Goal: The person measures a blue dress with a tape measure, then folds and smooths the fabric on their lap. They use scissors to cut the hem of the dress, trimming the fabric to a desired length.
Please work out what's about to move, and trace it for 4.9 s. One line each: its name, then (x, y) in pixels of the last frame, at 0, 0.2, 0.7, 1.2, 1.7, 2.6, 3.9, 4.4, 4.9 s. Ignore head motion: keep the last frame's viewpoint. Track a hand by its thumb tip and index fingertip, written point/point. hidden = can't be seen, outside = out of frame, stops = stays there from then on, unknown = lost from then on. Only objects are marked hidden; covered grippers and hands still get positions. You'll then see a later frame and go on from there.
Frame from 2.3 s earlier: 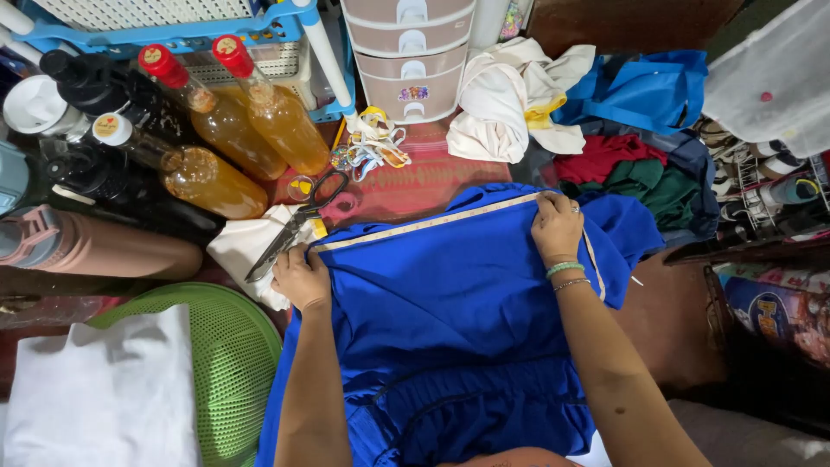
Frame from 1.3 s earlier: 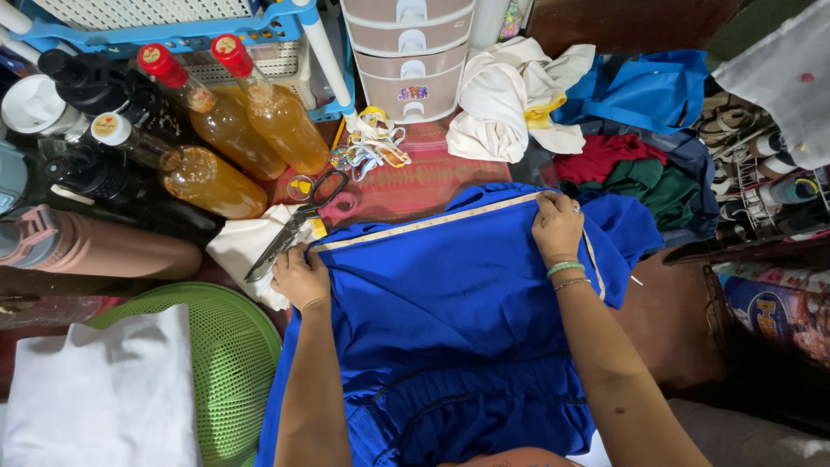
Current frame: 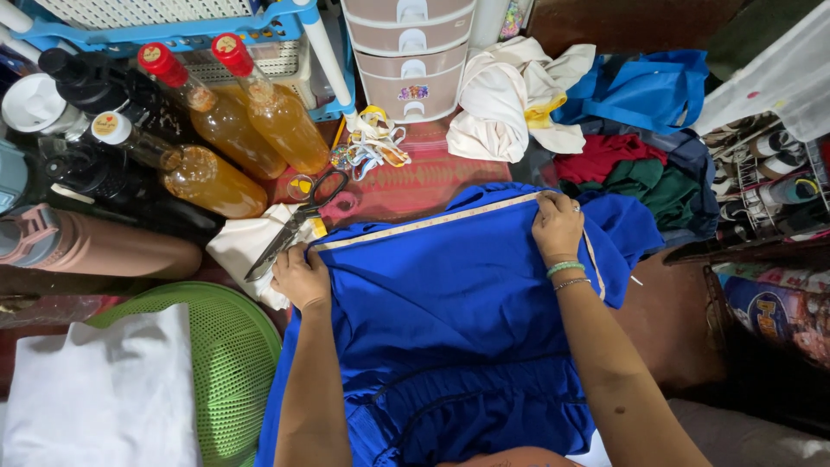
right hand: (541, 204)/(535, 195) (541, 204)/(534, 194) (540, 203)/(534, 193) (541, 203)/(535, 194) (542, 203)/(539, 196) (546, 199)/(539, 193) (540, 200)/(542, 189) (539, 201)/(544, 182) (549, 197)/(553, 194)

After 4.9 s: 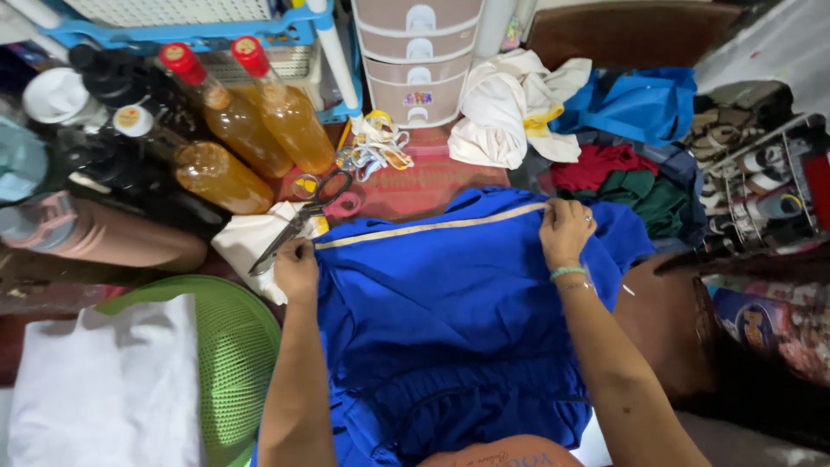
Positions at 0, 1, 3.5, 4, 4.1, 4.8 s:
blue dress: (441, 324) (441, 324) (441, 324) (461, 354) (460, 348) (440, 365)
tape measure: (436, 226) (441, 313) hidden outside stops
left hand: (308, 242)/(307, 243) (137, 449)/(182, 455) outside outside outside outside
right hand: (544, 205)/(548, 202) (732, 435)/(699, 422) unknown

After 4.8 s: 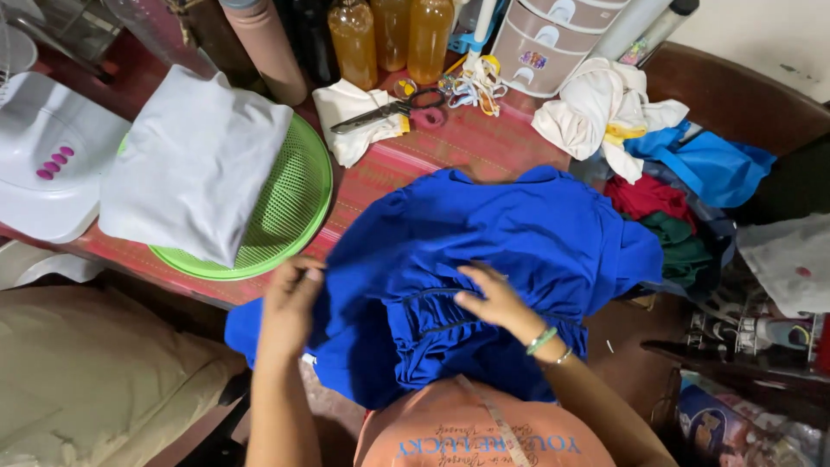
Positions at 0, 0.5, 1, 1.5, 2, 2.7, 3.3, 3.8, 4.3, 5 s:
blue dress: (447, 279) (472, 279) (484, 274) (473, 269) (471, 268) (465, 268) stops
left hand: (319, 277)/(324, 269) (341, 284)/(345, 278) (456, 259)/(429, 241) (316, 226)/(315, 225) (399, 271)/(381, 259) (367, 253)/(369, 257) (397, 251)/(389, 257) (339, 278)/(348, 281) (346, 279)/(349, 285) (365, 276)/(373, 274)
right hand: (459, 300)/(460, 268) (482, 290)/(480, 278) (487, 302)/(467, 292) (470, 321)/(455, 319) (470, 328)/(467, 330) (474, 328)/(467, 328) (475, 326)/(470, 326) (586, 297)/(575, 305) (616, 277)/(601, 269) (633, 276)/(613, 265)

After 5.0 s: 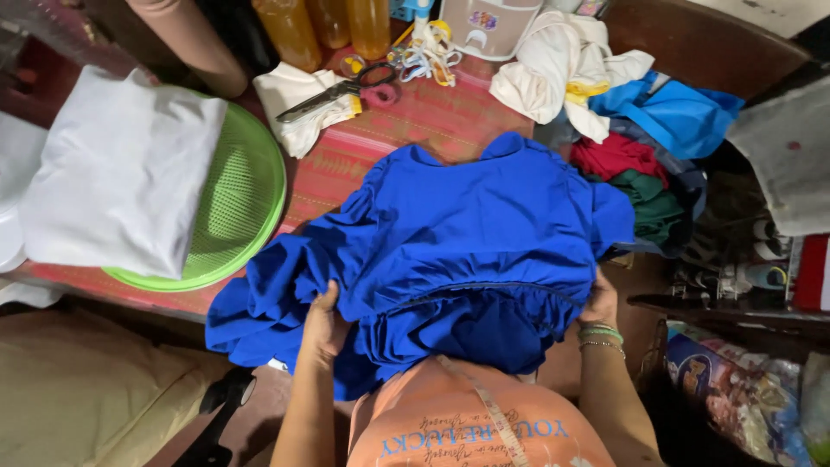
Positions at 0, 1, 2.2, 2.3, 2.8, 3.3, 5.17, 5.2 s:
blue dress: (447, 259) (468, 251) (436, 252) (438, 254) (440, 266) (448, 259) (663, 197) (633, 181)
left hand: (334, 276)/(344, 273) (236, 187)/(268, 168) (386, 242)/(379, 244) (379, 243)/(366, 240) (489, 367)/(448, 316) (447, 367)/(416, 330) (400, 399)/(394, 379) (379, 392)/(374, 374)
right hand: (614, 255)/(594, 244) (749, 181)/(714, 155) (497, 295)/(510, 292) (495, 297)/(509, 295) (540, 289)/(536, 280) (595, 238)/(613, 221) outside outside

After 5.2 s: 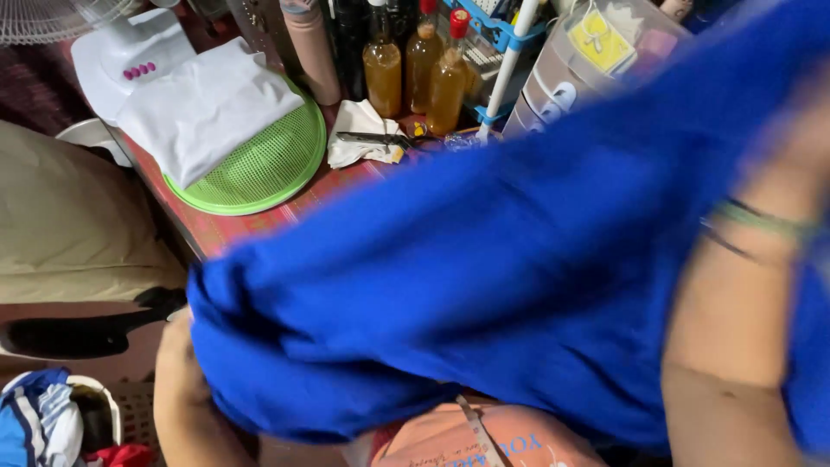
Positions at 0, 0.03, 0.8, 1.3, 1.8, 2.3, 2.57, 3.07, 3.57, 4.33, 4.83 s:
blue dress: (506, 266) (494, 245) (390, 243) (383, 237) (380, 230) (383, 217) (373, 213) (357, 217) (338, 193) (365, 205) (392, 191)
scissors with pink handle: (383, 139) (383, 139) (383, 139) (383, 139) (383, 139) (383, 139) (383, 139) (383, 139) (382, 92) (451, 84) (569, 215)
left hand: (220, 318)/(236, 309) (211, 303)/(225, 297) (302, 299)/(298, 271) (306, 273)/(246, 256) (203, 278)/(199, 272) (265, 162)/(239, 149) (330, 236)/(306, 215) (353, 247)/(337, 225) (387, 241)/(352, 215) (354, 120)/(353, 125) (412, 186)/(407, 177)
right hand: (816, 68)/(813, 34) (751, 55)/(745, 39) (504, 295)/(506, 259) (508, 270)/(499, 262) (515, 257)/(517, 241) (532, 244)/(537, 240) (498, 145)/(502, 125) (362, 207)/(341, 177) (411, 116)/(412, 115) (489, 143)/(484, 140) (581, 281)/(579, 274)

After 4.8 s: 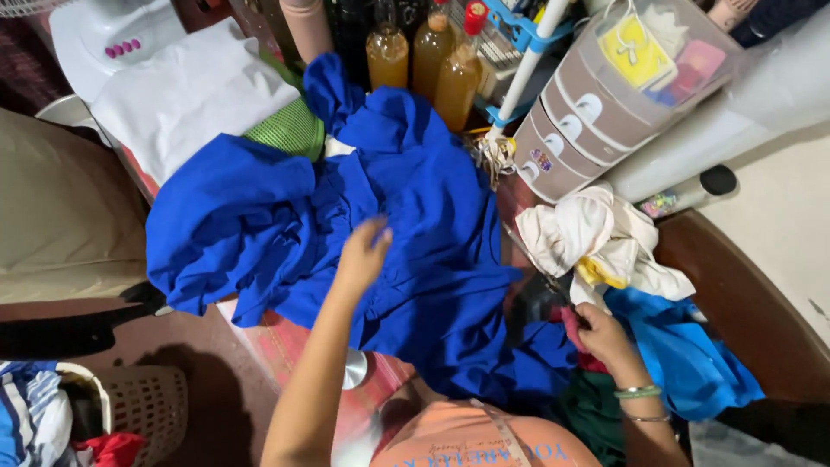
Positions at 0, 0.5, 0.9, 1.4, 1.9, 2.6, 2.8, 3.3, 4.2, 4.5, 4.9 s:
blue dress: (370, 240) (363, 260) (337, 273) (328, 270) (358, 259) (365, 262) (362, 264) (368, 255) (363, 258) (362, 262) (360, 251)
scissors with pink handle: (555, 288) (555, 292) (541, 289) (521, 310) (521, 310) (521, 310) (521, 310) (521, 310) (521, 310) (521, 310) hidden
left hand: (390, 236)/(386, 223) (371, 335)/(340, 299) (336, 371)/(301, 326) (452, 396)/(462, 375) (479, 387)/(483, 386) (420, 330)/(420, 318) (397, 307)/(394, 281) (385, 288)/(392, 271) (354, 304)/(330, 272) (328, 298)/(320, 280) (355, 331)/(333, 304)
right hand: (568, 330)/(566, 321) (543, 299)/(554, 306) (539, 293)/(551, 293) (465, 243)/(455, 230) (517, 212)/(509, 206) (471, 321)/(477, 317) (465, 325)/(472, 318) (478, 238)/(488, 212) (551, 225)/(554, 215) (515, 236)/(523, 232) (485, 270)/(493, 264)

